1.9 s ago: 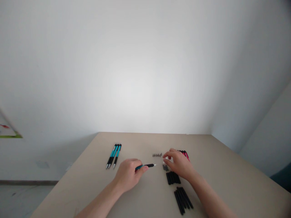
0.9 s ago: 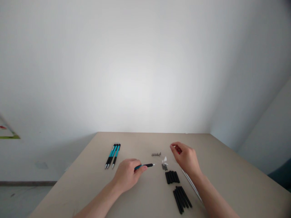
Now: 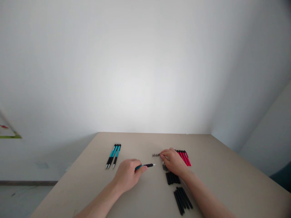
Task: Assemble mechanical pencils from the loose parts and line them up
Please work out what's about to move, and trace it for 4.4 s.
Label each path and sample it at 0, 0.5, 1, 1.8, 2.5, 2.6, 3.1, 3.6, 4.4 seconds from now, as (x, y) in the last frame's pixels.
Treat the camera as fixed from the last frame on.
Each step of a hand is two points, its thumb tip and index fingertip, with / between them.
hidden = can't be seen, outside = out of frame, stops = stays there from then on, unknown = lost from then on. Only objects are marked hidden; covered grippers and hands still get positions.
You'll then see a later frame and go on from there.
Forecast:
silver cone tip: (161, 155) (154, 157) (153, 159) (153, 162) stops
right hand: (162, 155)/(159, 159) (157, 157)/(154, 158) (154, 158)/(153, 159) (153, 162)/(152, 164) (154, 162)/(152, 162) (153, 162)/(152, 163) (155, 165)/(154, 150) (153, 163)/(153, 166) (154, 162)/(156, 167)

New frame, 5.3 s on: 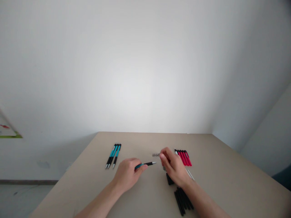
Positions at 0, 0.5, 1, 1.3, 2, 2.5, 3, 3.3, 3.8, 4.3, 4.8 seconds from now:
blue mechanical pencil with black grip: (143, 164) (144, 165) (145, 164) (149, 156) (150, 156) (149, 157) (149, 155) (149, 157) (149, 157) (143, 157) (141, 165)
left hand: (146, 165)/(138, 174) (146, 166)/(138, 174) (144, 163)/(144, 169) (139, 154)/(138, 161) (138, 152)/(137, 158) (140, 153)/(138, 161) (138, 152)/(138, 152) (139, 151)/(138, 156) (141, 155)/(142, 158) (135, 150)/(133, 147) (137, 150)/(134, 148)
right hand: (160, 155)/(162, 160) (155, 161)/(158, 170) (154, 161)/(164, 170) (161, 155)/(169, 166) (162, 154)/(170, 167) (161, 155)/(170, 165) (162, 154)/(169, 166) (161, 156)/(169, 166) (162, 155)/(169, 166) (155, 164)/(158, 179) (149, 180)/(148, 191)

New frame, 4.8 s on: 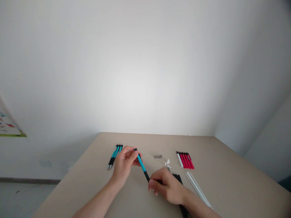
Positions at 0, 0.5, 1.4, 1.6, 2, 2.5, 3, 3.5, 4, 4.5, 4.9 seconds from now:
blue mechanical pencil with black grip: (143, 167) (143, 168) (140, 171) (136, 168) (123, 156) (122, 156) (122, 156) stops
left hand: (139, 152)/(136, 150) (140, 152)/(136, 147) (114, 146)/(115, 148) (113, 149)/(114, 150) (116, 148)/(117, 144) (119, 150)/(122, 144) (118, 150)/(120, 144) (119, 149)/(120, 143) (113, 149)/(114, 150) stops
right hand: (151, 183)/(150, 194) (149, 184)/(150, 188) (148, 182)/(150, 188) (140, 180)/(140, 179) (124, 165)/(122, 165) (123, 165)/(122, 165) (123, 165)/(123, 165) (123, 165)/(122, 165) (125, 162)/(123, 163) (123, 162)/(122, 159) (122, 162)/(120, 158)

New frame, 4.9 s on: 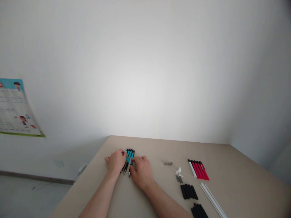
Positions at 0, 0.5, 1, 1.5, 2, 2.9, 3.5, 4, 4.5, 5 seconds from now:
left hand: (125, 153)/(124, 154) (125, 153)/(124, 153) (125, 153)/(125, 154) (127, 153)/(125, 152) (125, 153)/(125, 153) (127, 153)/(125, 154) (127, 153)/(125, 154) (128, 153)/(125, 154) (127, 153)/(125, 154) (130, 154)/(132, 149)
right hand: (132, 167)/(131, 162) (133, 165)/(131, 164) (132, 168)/(129, 165) (129, 175)/(130, 169) (129, 175)/(128, 168) (127, 176)/(129, 173) (130, 175)/(131, 173) (129, 175)/(130, 173) stops

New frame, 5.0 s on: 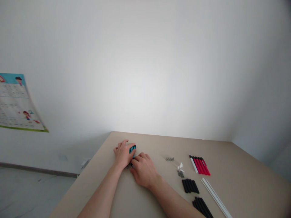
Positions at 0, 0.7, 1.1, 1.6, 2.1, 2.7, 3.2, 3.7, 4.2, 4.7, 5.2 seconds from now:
red pencil barrel with black cap: (206, 166) (206, 166) (206, 166) (208, 164) (161, 168) (163, 173) (162, 169) stops
thin white lead tube: hidden hidden (216, 200) (216, 200) (216, 200) (216, 200) (216, 200) (216, 200) (216, 200) (211, 198) (199, 167)
left hand: (133, 149)/(134, 144) (136, 149)/(137, 146) (157, 167)/(161, 170) (157, 171)/(160, 173) (163, 175)/(162, 157) (164, 178)/(163, 177) (160, 172)/(160, 173) stops
right hand: (132, 170)/(133, 167) (156, 155)/(154, 152) (210, 158)/(209, 160) (212, 165)/(211, 166) (168, 167)/(167, 169) (169, 170)/(169, 170) (185, 160)/(182, 160) (200, 166)/(199, 169) (207, 183)/(207, 182) (204, 180)/(204, 179) (195, 162)/(193, 164)

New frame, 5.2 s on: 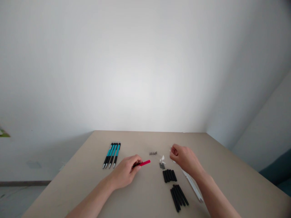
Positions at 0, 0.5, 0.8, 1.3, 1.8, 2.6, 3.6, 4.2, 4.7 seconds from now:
thin white lead tube: (177, 157) hidden hidden hidden hidden (158, 153) (159, 153) (164, 150) (161, 157)
small metal spring: (161, 165) (161, 165) (160, 165) (157, 165) (154, 165) (154, 165) (154, 165) (154, 165) hidden
small white plastic piece: hidden hidden hidden (164, 161) (164, 162) (152, 162) (151, 158) hidden hidden
right hand: (174, 154)/(172, 156) (165, 160)/(162, 162) (166, 162)/(163, 164) (167, 161)/(165, 164) (167, 163)/(166, 166) (151, 159)/(152, 163) (154, 154)/(150, 157) (157, 150)/(151, 154) (153, 156)/(150, 168)

